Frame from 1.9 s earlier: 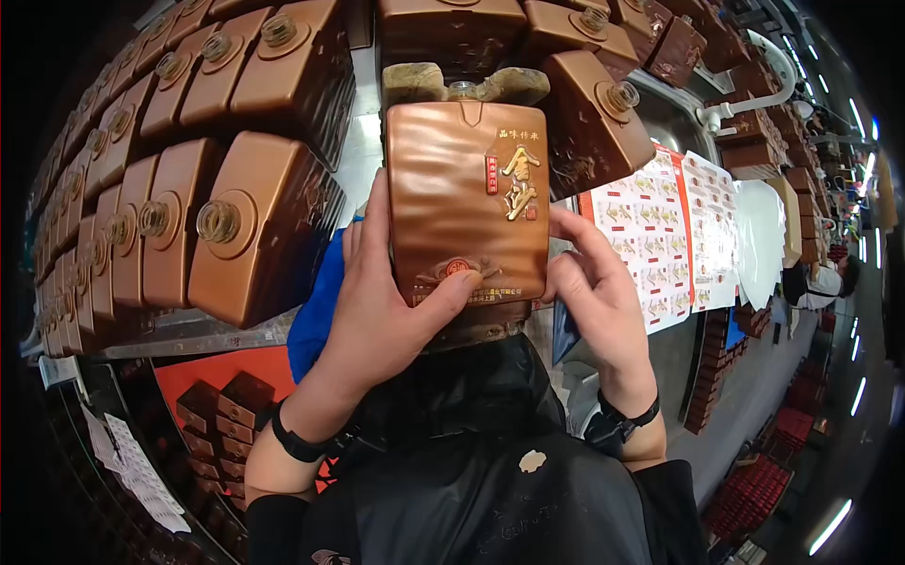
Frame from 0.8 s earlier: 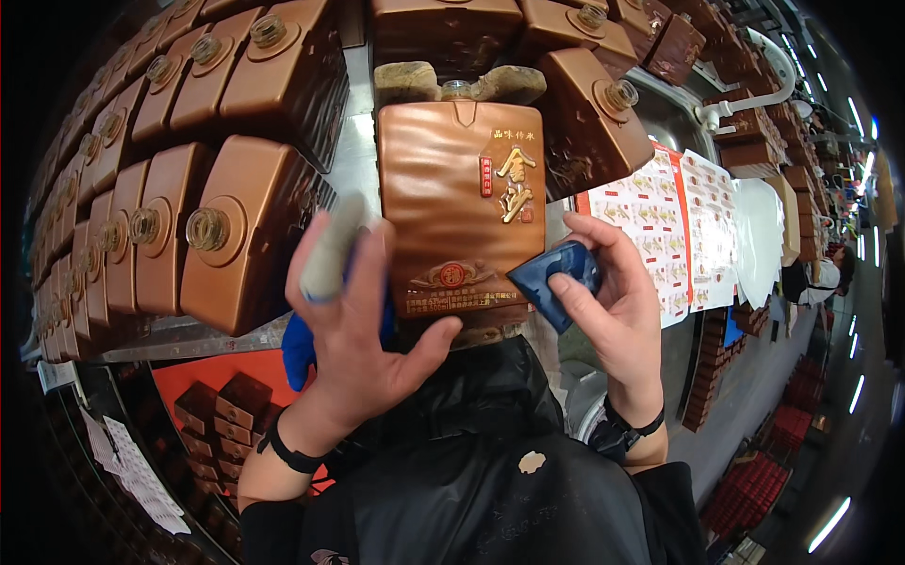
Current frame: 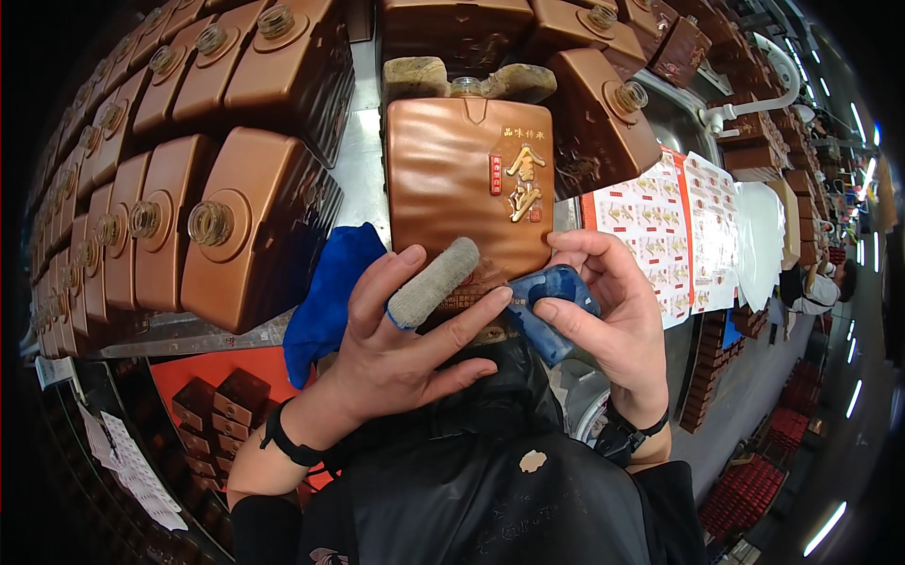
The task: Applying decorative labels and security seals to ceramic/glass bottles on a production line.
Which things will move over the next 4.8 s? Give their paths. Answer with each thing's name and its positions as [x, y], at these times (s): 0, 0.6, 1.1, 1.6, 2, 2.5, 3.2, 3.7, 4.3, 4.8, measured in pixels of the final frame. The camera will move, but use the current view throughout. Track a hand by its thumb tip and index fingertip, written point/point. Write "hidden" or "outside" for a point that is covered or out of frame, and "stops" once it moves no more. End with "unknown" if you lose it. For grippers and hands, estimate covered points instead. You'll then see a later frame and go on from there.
dark blue scraper card: [552, 308] [569, 279] [572, 278] [568, 276] [565, 281] [553, 294] [552, 293] [550, 298] [563, 293] hidden
left hand: [485, 364]/[493, 308] [464, 277]/[370, 174] [466, 275]/[380, 174] [474, 271]/[381, 167] [479, 272]/[381, 165] [479, 271]/[385, 167] [480, 354]/[472, 293] [493, 349]/[492, 288] [494, 350]/[494, 286] [439, 297]/[390, 205]
right hand: [539, 311]/[552, 239] [577, 262]/[583, 213] [580, 261]/[586, 213] [579, 252]/[577, 213] [579, 252]/[569, 220] [556, 274]/[559, 247] [551, 273]/[557, 248] [549, 279]/[551, 250] [569, 272]/[567, 249] [512, 331]/[495, 270]

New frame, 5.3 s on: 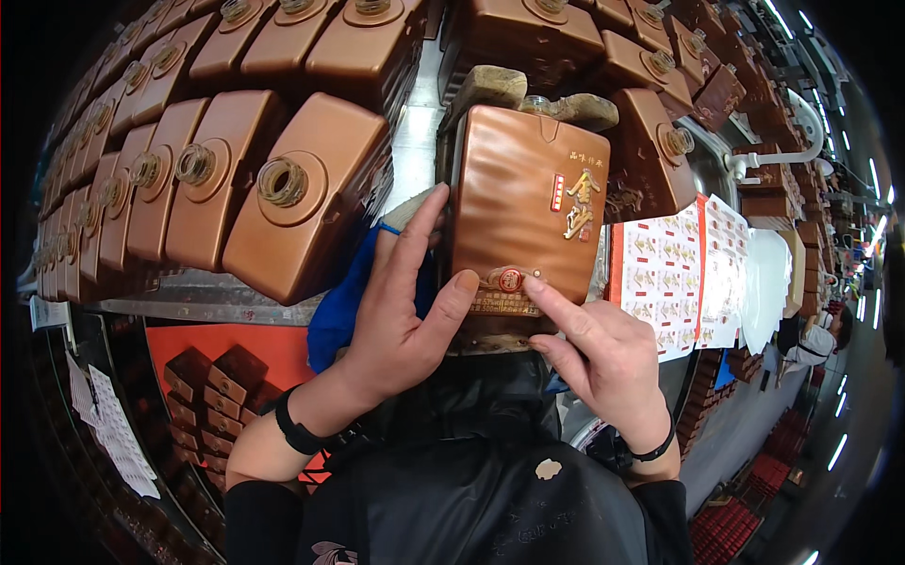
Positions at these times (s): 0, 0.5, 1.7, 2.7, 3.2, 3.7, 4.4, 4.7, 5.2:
dark blue scraper card: hidden hidden [571, 307] [503, 321] [515, 326] [647, 338] [657, 329] [664, 324] [670, 323]
blue cloth: [341, 308] [341, 308] [341, 308] [341, 308] [394, 274] [546, 268] [535, 292] [515, 304] [506, 305]
left hand: [473, 280]/[440, 189] [495, 299]/[447, 191] [491, 289]/[437, 185] [471, 320]/[449, 202] [366, 338]/[402, 288] [506, 333]/[543, 293] [489, 344]/[506, 327] [462, 341]/[477, 333] [463, 354]/[465, 345]
right hand: [537, 345]/[532, 281] [539, 358]/[536, 299] [566, 328]/[574, 288] [531, 371]/[500, 322] [540, 385]/[510, 345] [630, 345]/[653, 321] [640, 336]/[664, 315] [645, 333]/[673, 310] [653, 330]/[678, 308]

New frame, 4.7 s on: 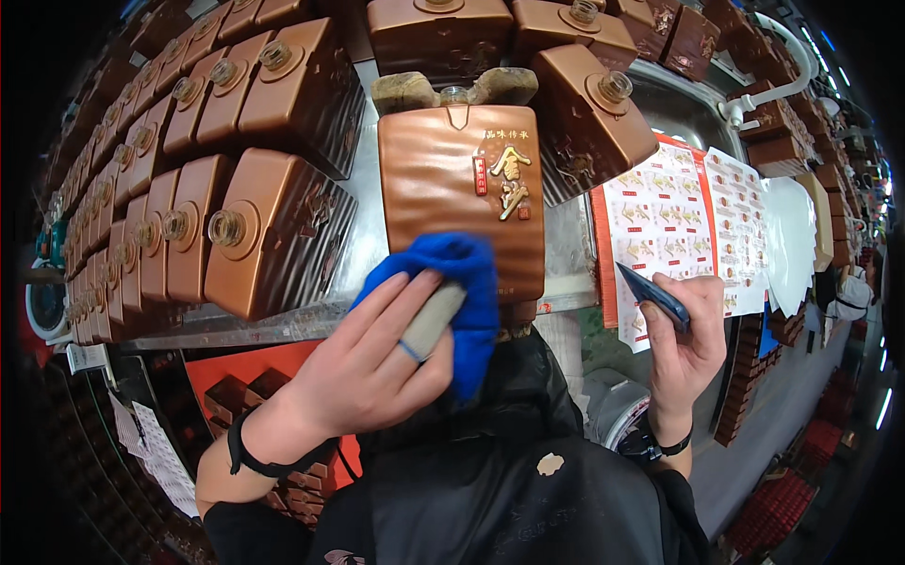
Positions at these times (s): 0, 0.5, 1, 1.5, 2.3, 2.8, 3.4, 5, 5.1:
dark blue scraper card: [653, 297] [663, 295] [660, 294] [675, 288] [675, 284] [674, 289] [679, 293] [675, 283] [666, 282]
blue cloth: [443, 297] [437, 300] [455, 286] [354, 323] [357, 311] [490, 288] [432, 297] [422, 310] [454, 297]
left hand: [429, 339]/[438, 330] [432, 351]/[431, 342] [457, 344]/[453, 335] [352, 349]/[347, 330] [360, 340]/[358, 322] [520, 338]/[519, 332] [456, 334]/[456, 333] [442, 349]/[451, 347] [464, 348]/[475, 340]
right hand: [636, 309]/[660, 279] [646, 305]/[668, 276] [642, 305]/[666, 275] [658, 299]/[679, 273] [662, 294]/[678, 269] [658, 298]/[678, 273] [662, 302]/[682, 279] [660, 294]/[680, 267] [653, 294]/[672, 267]

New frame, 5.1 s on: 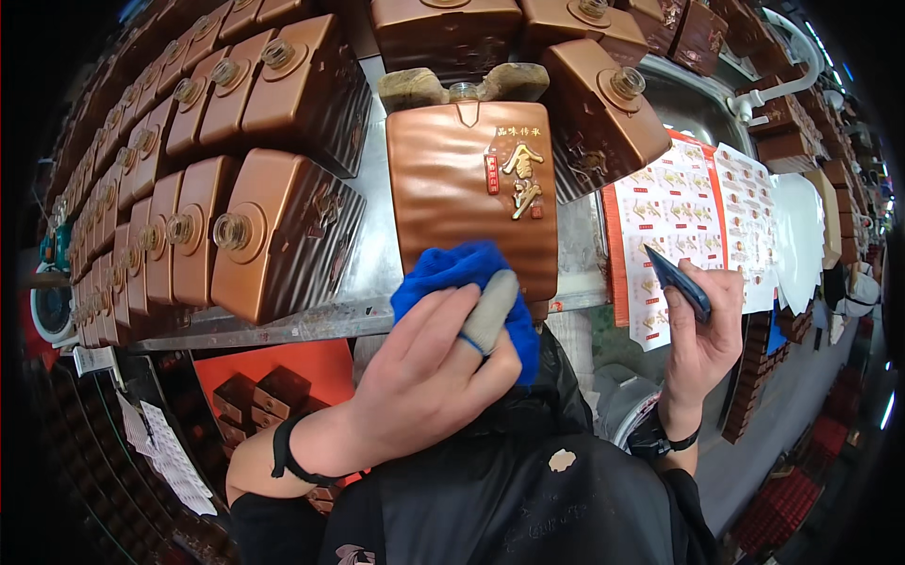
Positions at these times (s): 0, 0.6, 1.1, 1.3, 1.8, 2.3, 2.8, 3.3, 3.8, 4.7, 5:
dark blue scraper card: [677, 281] [684, 281] [691, 278] [679, 276] [686, 284] [681, 283] [685, 275] [642, 266] [591, 251] [599, 206] [601, 195]
blue cloth: [465, 297] [390, 311] [424, 291] [422, 290] [401, 294] [433, 295] [426, 306] [401, 277] [366, 295] stops
left hand: [475, 348]/[487, 340] [390, 342]/[391, 325] [462, 336]/[454, 337] [458, 332]/[447, 337] [435, 338]/[429, 337] [468, 346]/[463, 342] [454, 357]/[447, 350] [396, 294]/[397, 248] [440, 345]/[452, 298] [440, 268]/[410, 213] [463, 294]/[431, 247]
right hand: [665, 293]/[684, 266] [670, 290]/[687, 265] [672, 289]/[693, 263] [666, 287]/[684, 259] [671, 292]/[690, 268] [664, 293]/[686, 265] [666, 287]/[688, 259] [637, 271]/[665, 225] [589, 251]/[597, 215] [606, 202]/[599, 164] [598, 186]/[594, 148]

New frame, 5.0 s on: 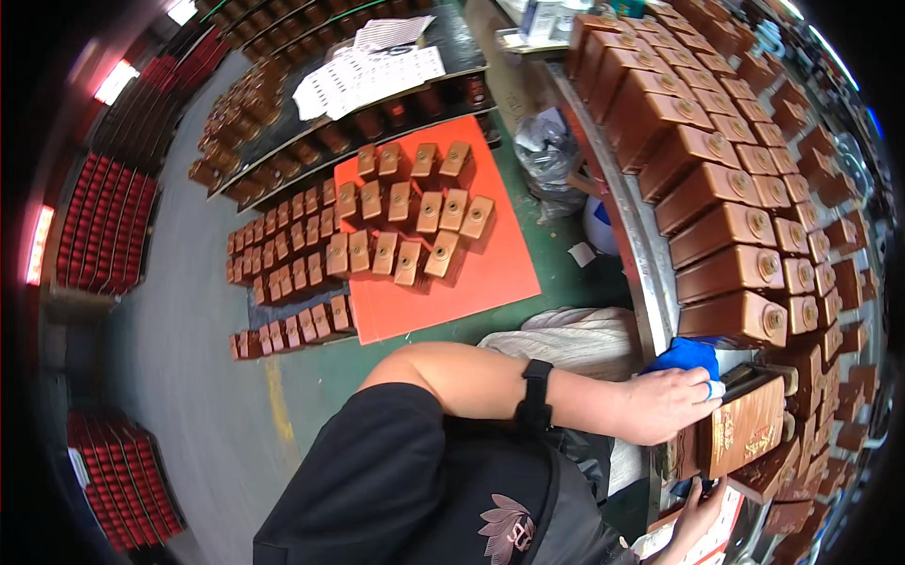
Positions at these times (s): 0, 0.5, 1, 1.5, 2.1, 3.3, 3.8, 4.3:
copper bottle with gold and red labels: [744, 425] [744, 425] [749, 422] [740, 448] [460, 258] hidden hidden hidden
dark blue scraper card: [693, 487] [700, 476] [704, 469] [708, 491] [714, 525] [763, 545] [838, 454] [834, 447]
left hand: [677, 424]/[713, 402] [734, 416]/[736, 372] [769, 397]/[747, 380] [773, 423]/[760, 394] [462, 243]/[442, 188] [351, 311]/[350, 308] [484, 186]/[475, 139] [653, 233]/[673, 184]
right hand: [700, 483]/[722, 473] [709, 462]/[730, 452] [709, 455]/[729, 445] [716, 458]/[734, 448] [725, 526]/[735, 513] [776, 546]/[788, 530] [857, 427]/[847, 448] [852, 441]/[850, 449]

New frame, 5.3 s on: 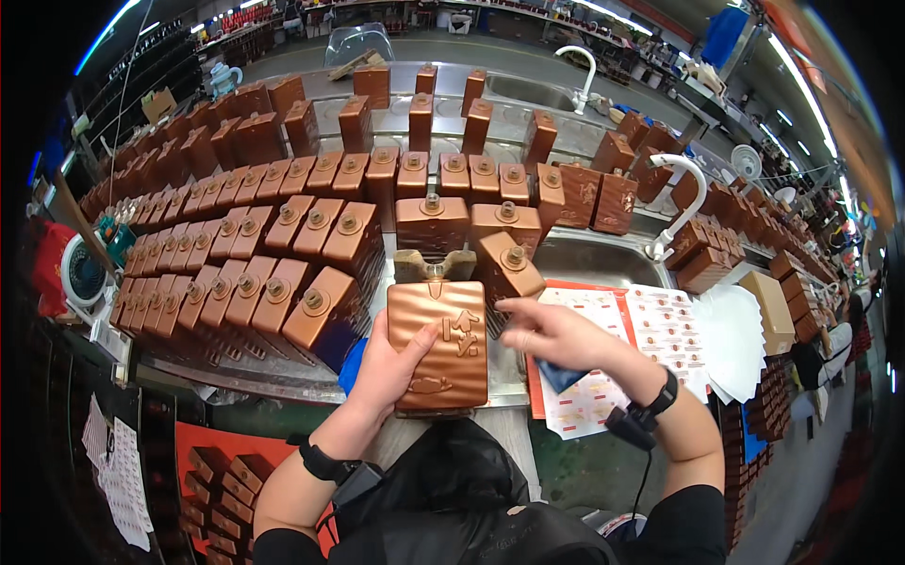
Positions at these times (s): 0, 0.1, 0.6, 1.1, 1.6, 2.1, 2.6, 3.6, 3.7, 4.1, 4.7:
dark blue scraper card: [561, 374] [537, 388] [549, 406] [678, 436] [655, 447] [656, 348] [614, 274] [509, 321] [510, 320] [500, 312] [498, 312]
embossed copper bottle: [437, 346] [437, 337] [434, 323] stops
gold and red decal: hidden hidden hidden hidden [662, 414] [638, 299] [588, 263] [459, 319] stops
left hand: [433, 324]/[417, 305] [433, 318]/[416, 302] [395, 313]/[384, 296] [382, 333]/[365, 305] [384, 336]/[366, 304] [402, 346]/[379, 302] [426, 349]/[388, 294] [449, 323]/[428, 274] stops
right hand: [502, 344]/[502, 307] [485, 358]/[487, 318] [527, 365]/[526, 341] [684, 402]/[680, 419] [658, 415]/[655, 424] [640, 310]/[635, 309] [601, 259]/[606, 256] [464, 297]/[457, 282] [468, 297]/[461, 280] [457, 292]/[463, 290] [457, 292]/[457, 293]

